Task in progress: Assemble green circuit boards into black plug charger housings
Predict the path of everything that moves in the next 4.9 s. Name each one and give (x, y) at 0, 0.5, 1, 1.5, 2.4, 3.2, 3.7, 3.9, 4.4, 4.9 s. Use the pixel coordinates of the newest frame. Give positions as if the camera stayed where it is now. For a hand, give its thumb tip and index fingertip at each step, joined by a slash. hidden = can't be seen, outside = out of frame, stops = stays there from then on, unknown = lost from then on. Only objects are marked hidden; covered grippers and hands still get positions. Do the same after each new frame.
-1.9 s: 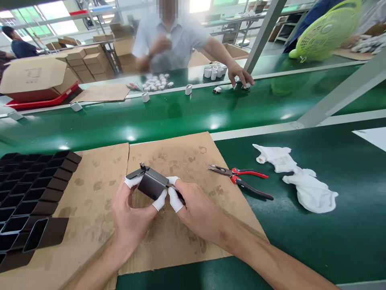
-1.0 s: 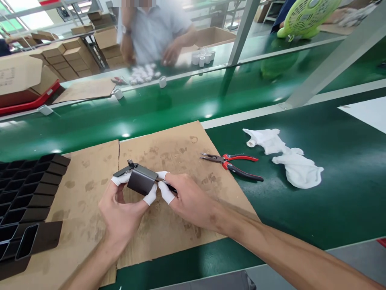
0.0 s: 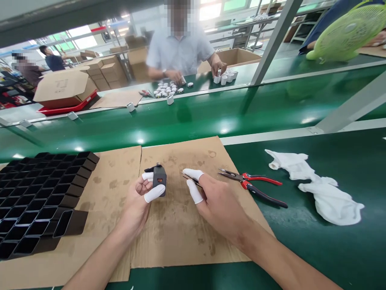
black charger housing: (159, 180) (164, 188) (189, 204) (171, 191) (165, 191) (163, 198) (154, 193) (155, 196) (150, 189) (148, 188)
green circuit board with black plug cap: (155, 168) (164, 173) (202, 199) (184, 184) (179, 183) (176, 192) (166, 186) (167, 188) (161, 181) (159, 180)
red and black needle-nose pliers: (245, 180) (245, 180) (243, 180) (236, 173) (208, 199) (202, 201) (200, 199) (197, 199) (196, 193) (198, 184)
left hand: (167, 187)/(158, 174) (167, 191)/(163, 179) (192, 220)/(188, 190) (178, 201)/(169, 182) (172, 208)/(166, 180) (159, 196)/(166, 186) (161, 194)/(160, 179) (163, 196)/(162, 180) (155, 188)/(152, 178) (155, 187)/(151, 177)
right hand: (191, 180)/(181, 174) (205, 167)/(202, 165) (246, 195)/(249, 182) (242, 184)/(241, 174) (207, 207)/(210, 204) (212, 205)/(214, 205) (198, 203)/(201, 203) (200, 201)/(204, 197) (204, 194)/(207, 196) (188, 187)/(207, 195)

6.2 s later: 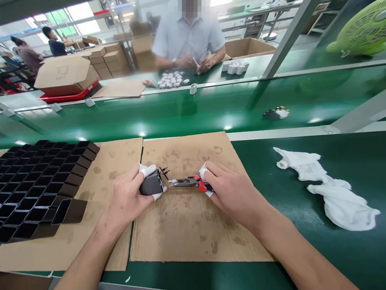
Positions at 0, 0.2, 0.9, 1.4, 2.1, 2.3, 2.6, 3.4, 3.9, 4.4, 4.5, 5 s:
black charger housing: (151, 184) (153, 185) (156, 189) (161, 192) (116, 186) (93, 223) (118, 190) (147, 159) (149, 161) (151, 163) (152, 163) (155, 160)
green circuit board with black plug cap: (162, 175) (165, 176) (168, 179) (172, 184) (189, 165) (158, 176) (168, 183) (179, 174) (188, 173) (192, 170) stops
red and black needle-nose pliers: (199, 183) (198, 184) (194, 186) (196, 192) (222, 171) (198, 177) (197, 181) (211, 179) (228, 168) (250, 175) (255, 162) (232, 152)
left hand: (155, 183)/(156, 169) (156, 183)/(157, 172) (158, 185)/(160, 172) (165, 191)/(167, 176) (127, 195)/(114, 193) (108, 219)/(91, 198) (140, 186)/(120, 172) (161, 160)/(151, 157) (163, 163)/(152, 158) (164, 165)/(154, 160) (165, 164)/(155, 159) (166, 161)/(156, 158)
right hand: (208, 181)/(205, 187) (208, 183)/(203, 186) (210, 185)/(203, 190) (203, 189)/(204, 193) (223, 169)/(223, 176) (204, 174)/(207, 175) (207, 180)/(206, 183) (226, 181)/(222, 187) (251, 173)/(241, 180) (250, 178)/(276, 189) (258, 168)/(277, 179) (218, 150)/(229, 154)

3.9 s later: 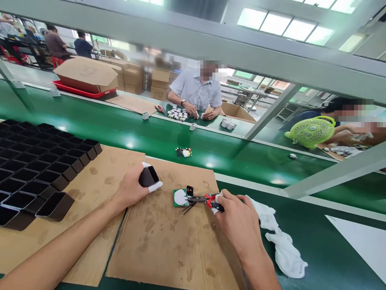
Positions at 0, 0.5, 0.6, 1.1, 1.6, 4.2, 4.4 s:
black charger housing: (148, 176) (150, 178) (150, 178) (153, 177) (157, 176) (168, 219) (168, 220)
green circuit board with black plug cap: (184, 152) (184, 152) (184, 152) (184, 152) hidden (185, 214) (176, 204)
red and black needle-nose pliers: (210, 201) (225, 211) (230, 201) (215, 189) hidden (204, 188) (204, 188)
left hand: (161, 182)/(151, 174) (161, 183)/(152, 176) (162, 183)/(152, 176) (163, 181)/(154, 175) (166, 181)/(158, 169) (174, 232)/(174, 201) (174, 234)/(176, 200)
right hand: (226, 210)/(218, 213) (224, 214)/(241, 226) (231, 207)/(243, 219) (206, 184)/(213, 190) unknown

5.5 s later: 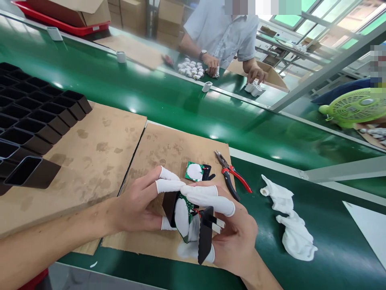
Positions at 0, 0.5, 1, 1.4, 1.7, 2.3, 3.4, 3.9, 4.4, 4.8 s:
black charger housing: (171, 208) (171, 207) (171, 206) (172, 205) (176, 201) (172, 203) (171, 203) (176, 202) (170, 205) (170, 204)
green circuit board with black plug cap: (187, 218) (187, 216) (185, 214) (184, 212) (200, 216) (187, 211) (184, 208) (205, 215) (188, 213) (185, 210)
left hand: (183, 221)/(192, 190) (185, 225)/(191, 190) (183, 220)/(192, 189) (184, 217)/(188, 187) (184, 214)/(185, 184) (184, 218)/(189, 187) (183, 216)/(185, 186) (183, 218)/(184, 185) (183, 216)/(186, 187) (184, 220)/(188, 187)
right hand: (169, 255)/(187, 193) (169, 249)/(186, 194) (169, 246)/(184, 194) (170, 239)/(184, 193) (190, 249)/(203, 196) (174, 239)/(187, 192) (174, 227)/(184, 188) (195, 247)/(206, 192) (175, 235)/(190, 194) (173, 237)/(185, 189)

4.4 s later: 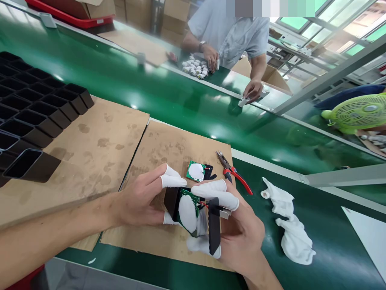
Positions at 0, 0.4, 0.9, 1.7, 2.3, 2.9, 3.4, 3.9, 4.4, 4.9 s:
black charger housing: (173, 204) (173, 203) (172, 203) (172, 204) (180, 199) (177, 198) (175, 194) (176, 191) (169, 179) (167, 178)
green circuit board with black plug cap: (191, 213) (189, 210) (186, 208) (183, 207) (183, 198) (182, 197) (181, 193) (182, 191) (175, 178) (174, 174)
left hand: (185, 216)/(189, 187) (185, 220)/(191, 187) (185, 217)/(190, 186) (182, 217)/(188, 189) (189, 217)/(186, 183) (185, 208)/(187, 183) (176, 203)/(184, 183) (181, 201)/(180, 180) (177, 190)/(163, 176) unknown
right hand: (177, 235)/(195, 194) (175, 237)/(190, 189) (173, 232)/(187, 186) (171, 223)/(179, 185) (194, 201)/(191, 180) (191, 210)/(189, 208) (190, 208)/(180, 210) (186, 203)/(184, 205) (183, 192)/(181, 192) (182, 189)/(183, 181)

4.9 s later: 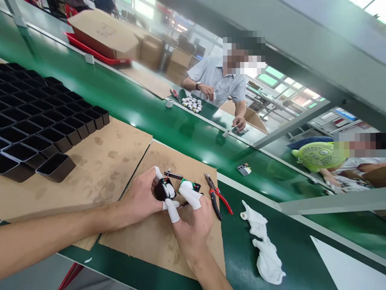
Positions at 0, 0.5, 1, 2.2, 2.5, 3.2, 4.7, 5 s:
black charger housing: (164, 188) (163, 186) (191, 189) (171, 192) (168, 187) (167, 188) (169, 189) (170, 189)
green circuit board with black plug cap: (169, 185) (169, 181) (195, 172) (173, 179) (169, 174) (167, 173) (166, 169) (165, 169)
black tweezers: (199, 194) (199, 194) hidden (188, 201) (191, 206) (193, 207) (180, 208) (182, 209)
right hand: (174, 198)/(176, 190) (173, 198)/(169, 184) (200, 192)/(191, 181) (197, 209)/(194, 206) (195, 210)/(192, 209) (196, 203)/(187, 205) (179, 201)/(172, 209) (180, 198)/(173, 209)

